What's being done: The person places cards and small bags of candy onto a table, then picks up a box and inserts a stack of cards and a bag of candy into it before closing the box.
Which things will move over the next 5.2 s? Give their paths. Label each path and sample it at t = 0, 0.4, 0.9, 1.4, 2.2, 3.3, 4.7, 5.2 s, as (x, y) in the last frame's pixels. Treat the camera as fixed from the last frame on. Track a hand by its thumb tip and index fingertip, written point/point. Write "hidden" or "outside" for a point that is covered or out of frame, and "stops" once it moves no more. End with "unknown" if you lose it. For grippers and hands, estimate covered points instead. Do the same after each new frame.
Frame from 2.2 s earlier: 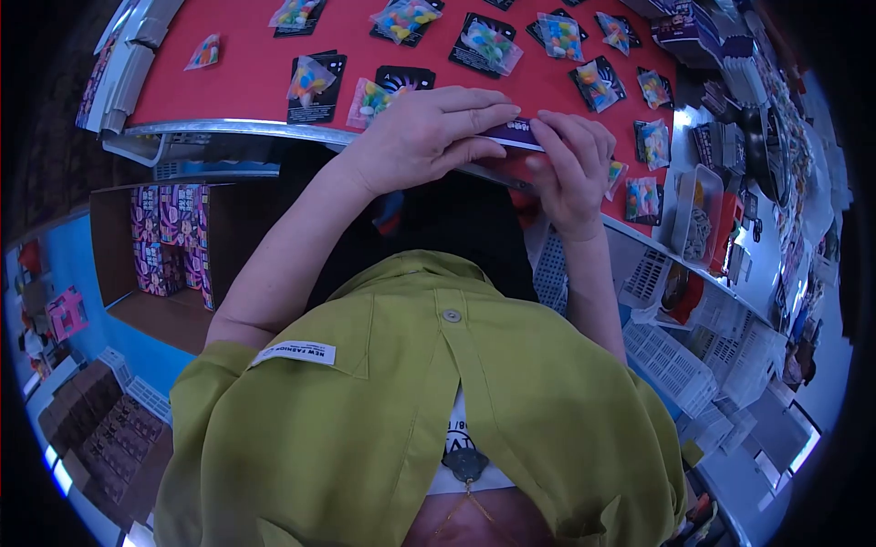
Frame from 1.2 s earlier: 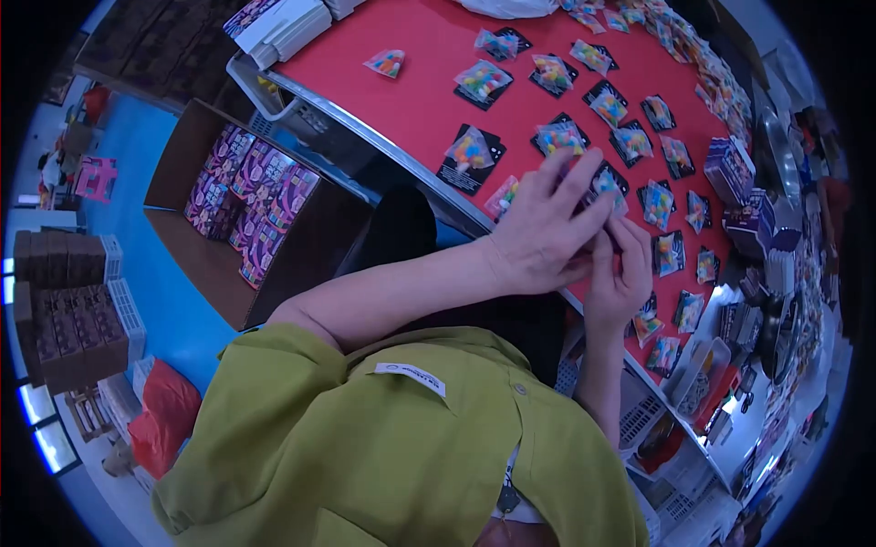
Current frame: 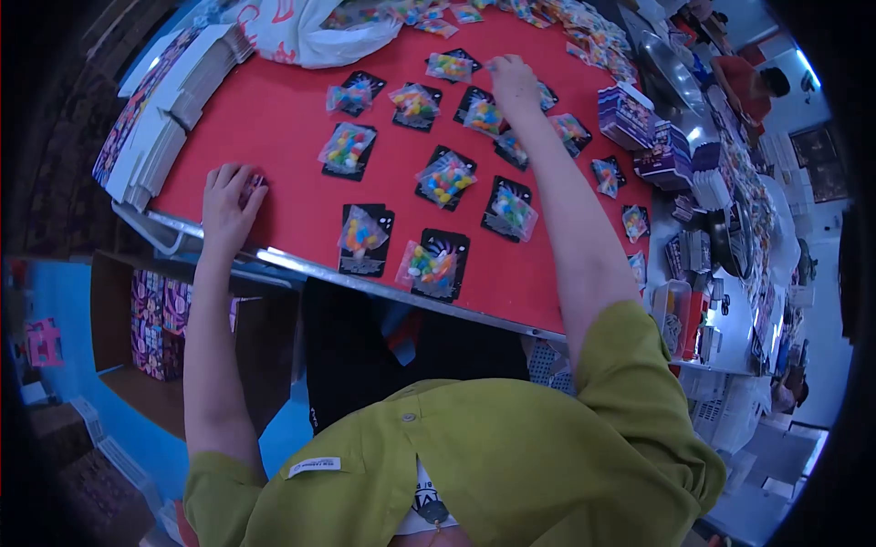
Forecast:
purple printed card box: (631, 111) (631, 111) (633, 111) (496, 220) (507, 291) (516, 341) (544, 304) (542, 307)
left hand: (258, 188)/(247, 170) (257, 187)/(247, 167) (267, 172)/(243, 140) (480, 181)/(523, 181) (519, 286)/(509, 275) (522, 294)/(515, 286) (531, 289)/(548, 271) (527, 302)/(541, 281)
right hand: (492, 72)/(492, 61) (613, 119)/(622, 98) (627, 134)/(623, 125) (501, 280)/(497, 261) (553, 289)/(558, 256) (550, 306)/(548, 306) (566, 301)/(567, 276) (556, 308)/(559, 291)

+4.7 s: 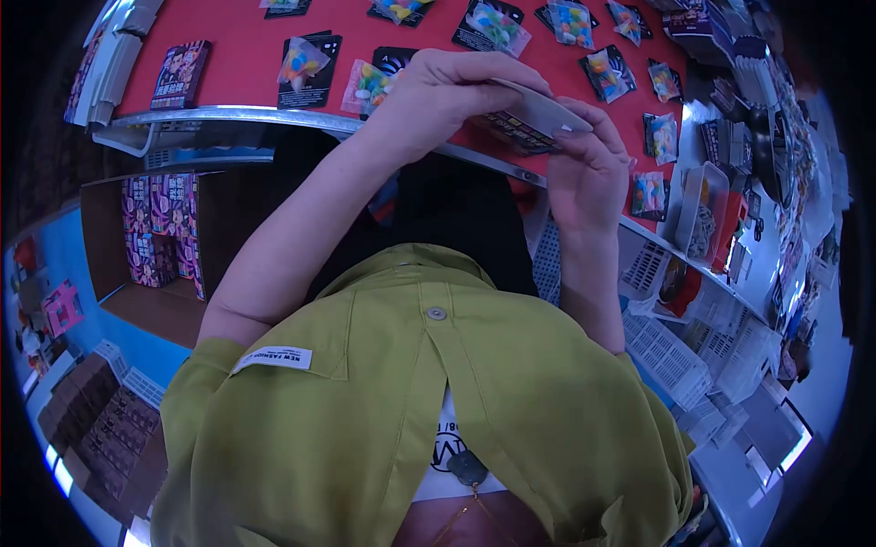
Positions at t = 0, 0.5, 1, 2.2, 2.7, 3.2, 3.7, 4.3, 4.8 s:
purple printed card box: (527, 118) (524, 122) (520, 126) (291, 137) (300, 121) (286, 130) (358, 124) (415, 92) (422, 96)
black cards with candy bag: (375, 82) (375, 82) (375, 82) (396, 76) (405, 79) (420, 40) (396, 34) hidden hidden
left hand: (509, 99)/(533, 77) (504, 117)/(524, 91) (493, 121)/(526, 94) (310, 117)/(345, 97) (316, 94)/(347, 84) (306, 101)/(347, 84) (373, 116)/(434, 94) (406, 84)/(437, 55) (420, 94)/(433, 52)
right hand: (565, 127)/(565, 93) (550, 135)/(554, 110) (539, 141)/(543, 114) (408, 108)/(414, 92) (396, 75)/(415, 35) (426, 23)/(430, 20) (409, 35)/(407, 8) (456, 104)/(447, 80) (481, 92)/(475, 61)

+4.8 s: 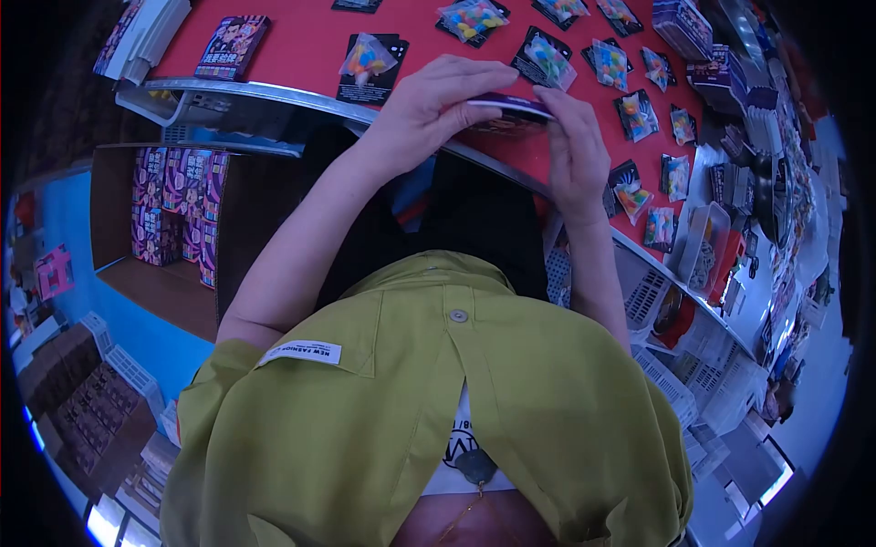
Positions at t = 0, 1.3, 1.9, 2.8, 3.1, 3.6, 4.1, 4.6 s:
purple printed card box: (506, 115) outside (240, 42) (224, 44) stops
purple printed card box: hidden outside (698, 19) (480, 3) (462, 94) (490, 143) (552, 101) (531, 120)
left hand: (496, 113)/(512, 78) (339, 15)/outside (245, 46)/(247, 17) (455, 19)/(517, 25) (478, 106)/(504, 88) (479, 121)/(494, 128) (493, 110)/(497, 56) (481, 106)/(516, 94)
right hand: (544, 121)/(544, 92) (502, 66)/(511, 24) (695, 43)/(695, 31) (483, 145)/(483, 107) (507, 74)/(505, 42) (530, 186)/(536, 138) (569, 147)/(567, 101) (571, 134)/(565, 106)

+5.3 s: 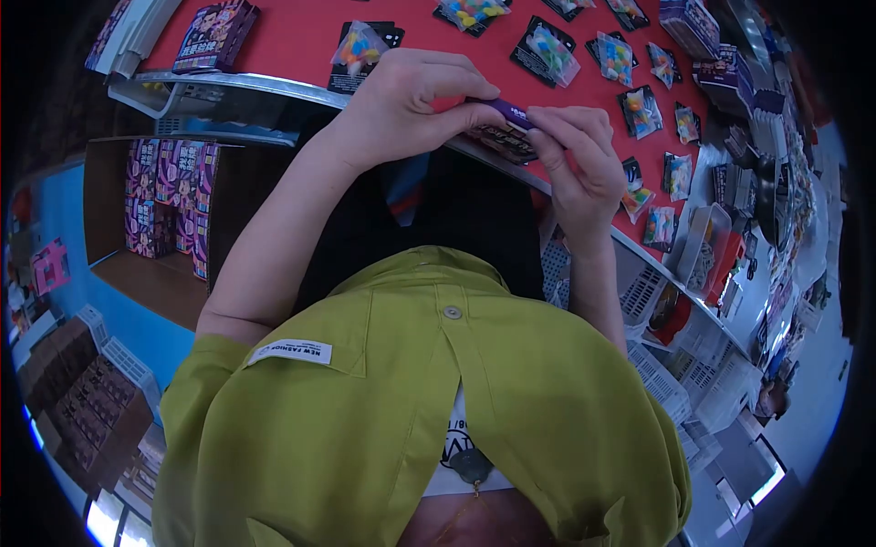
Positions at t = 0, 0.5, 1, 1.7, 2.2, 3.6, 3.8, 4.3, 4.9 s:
purple printed card box: (501, 127) (501, 133) (500, 99) (494, 68) (506, 62) (507, 94) (511, 87) (492, 91) (509, 103)
black cards with candy bag: (546, 53) (546, 53) (546, 53) (544, 38) (544, 46) (555, 36) (543, 51) hidden hidden
left hand: (491, 122)/(494, 97) (481, 112)/(493, 102) (460, 50)/(520, 86) (512, 73)/(519, 62) (520, 63)/(533, 52) (507, 108)/(540, 100) (511, 128)/(540, 83) (507, 128)/(507, 59) (487, 94)/(521, 75)
right hand: (527, 139)/(531, 117) (517, 153)/(519, 129) (517, 164)/(530, 145) (536, 52)/(547, 44) (545, 32)/(554, 31) (569, 31)/(564, 17) (545, 69)/(558, 45) (493, 111)/(528, 96) (545, 115)/(543, 78)

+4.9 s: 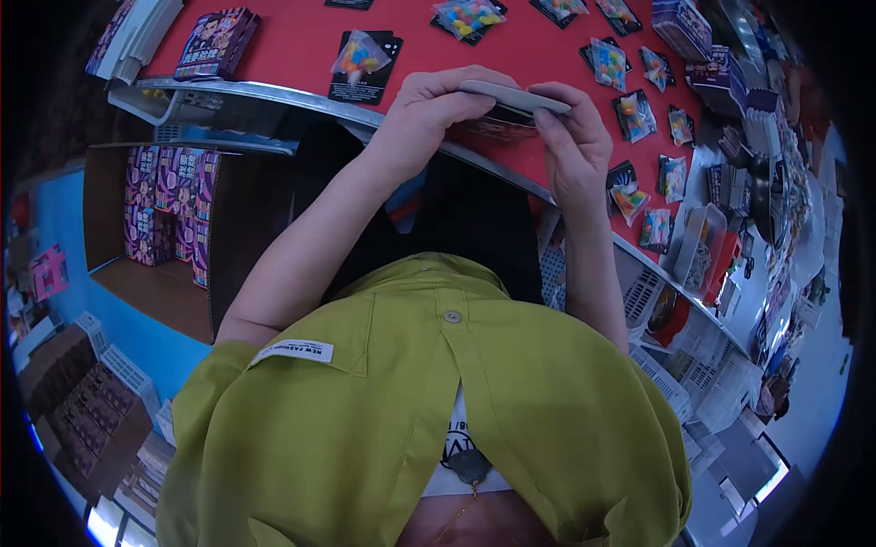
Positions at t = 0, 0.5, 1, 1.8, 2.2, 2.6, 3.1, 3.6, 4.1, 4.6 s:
purple printed card box: (506, 111) (499, 118) (501, 120) (501, 128) outside (230, 37) (225, 35) (209, 41) stops
purple printed card box: hidden hidden hidden (695, 19) (695, 19) (695, 19) (696, 21) (707, 16) (489, 108) (494, 142)
left hand: (484, 102)/(517, 83) (487, 128)/(500, 88) (487, 131)/(488, 97) (476, 147)/(492, 105) (377, 29)/outside (232, 37)/(226, 5) (239, 24)/(231, 2) outside (491, 102)/(520, 87) (490, 122)/(501, 120)
right hand: (541, 121)/(538, 85) (519, 138)/(518, 108) (523, 142)/(524, 111) (523, 144)/(519, 119) (470, 78)/(482, 17) (661, 43)/(682, 31) (686, 40)/(683, 41) (683, 39)/(689, 28) (510, 94)/(529, 51) (559, 138)/(547, 95)

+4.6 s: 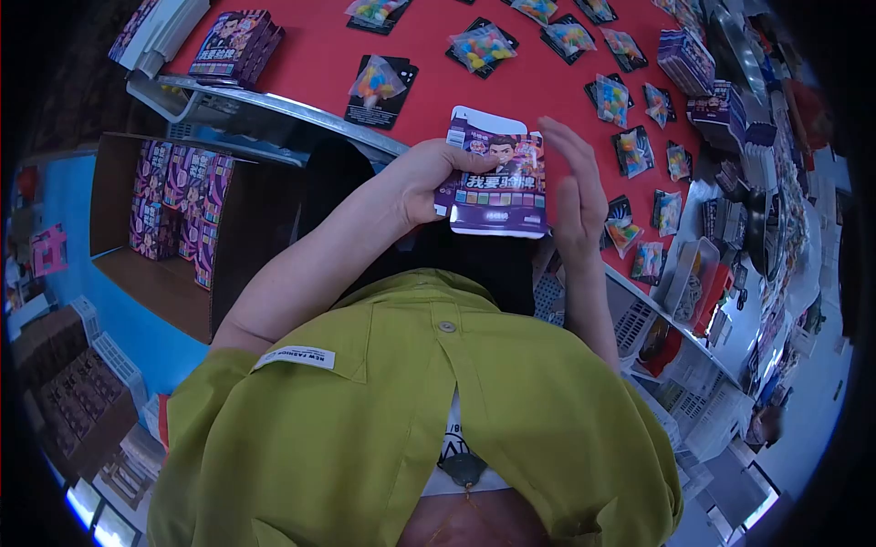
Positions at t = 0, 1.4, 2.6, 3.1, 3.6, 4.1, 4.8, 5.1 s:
purple printed card box: (497, 175) (518, 144) (502, 162) (316, 129) (261, 142) (292, 141) (363, 158) (387, 148)
black cards with candy bag: (381, 89) (381, 89) (381, 89) (381, 89) (381, 91) (379, 93) (411, 52) (431, 62)
left hand: (494, 155)/(505, 153) (509, 126)/(528, 111) (480, 166)/(509, 147) (273, 123)/(342, 94) (273, 165)/(291, 106) (303, 153)/(318, 118) (361, 162)/(401, 135) (389, 154)/(428, 133)
right hand: (556, 175)/(548, 134) (549, 152)/(549, 119) (515, 173)/(516, 149) (389, 150)/(383, 109) (374, 87)/(395, 57) (388, 66)/(393, 44) (464, 36)/(467, 7) (473, 61)/(466, 26)

